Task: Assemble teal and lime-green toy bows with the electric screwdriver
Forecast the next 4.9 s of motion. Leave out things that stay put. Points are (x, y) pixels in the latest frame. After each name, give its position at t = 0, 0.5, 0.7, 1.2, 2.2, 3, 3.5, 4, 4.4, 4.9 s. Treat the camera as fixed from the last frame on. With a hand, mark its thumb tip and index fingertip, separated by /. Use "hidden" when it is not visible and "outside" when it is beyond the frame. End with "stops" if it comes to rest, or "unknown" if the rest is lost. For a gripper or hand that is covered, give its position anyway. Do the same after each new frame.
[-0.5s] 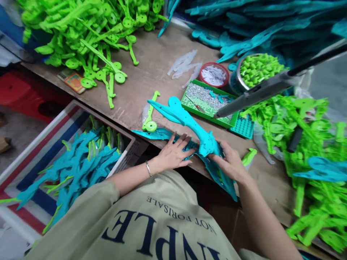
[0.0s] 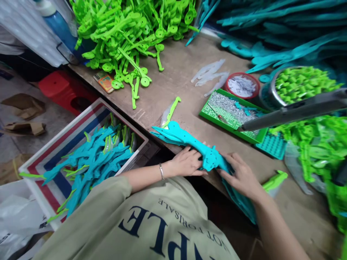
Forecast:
left hand: (206, 175)/(205, 161) (205, 175)/(204, 158) (205, 175)/(205, 157) (200, 169)/(197, 158) (166, 133)/(160, 127) (157, 133)/(167, 129) (159, 135)/(168, 124) (161, 135)/(168, 123) (157, 131)/(167, 124) (213, 152)/(216, 137)
right hand: (218, 166)/(215, 151) (212, 171)/(216, 146) (214, 168)/(215, 145) (214, 167)/(214, 144) (210, 165)/(217, 145) (211, 166)/(217, 146) (212, 167)/(217, 147) (212, 165)/(217, 147) (211, 163)/(217, 146) (216, 161)/(215, 142)

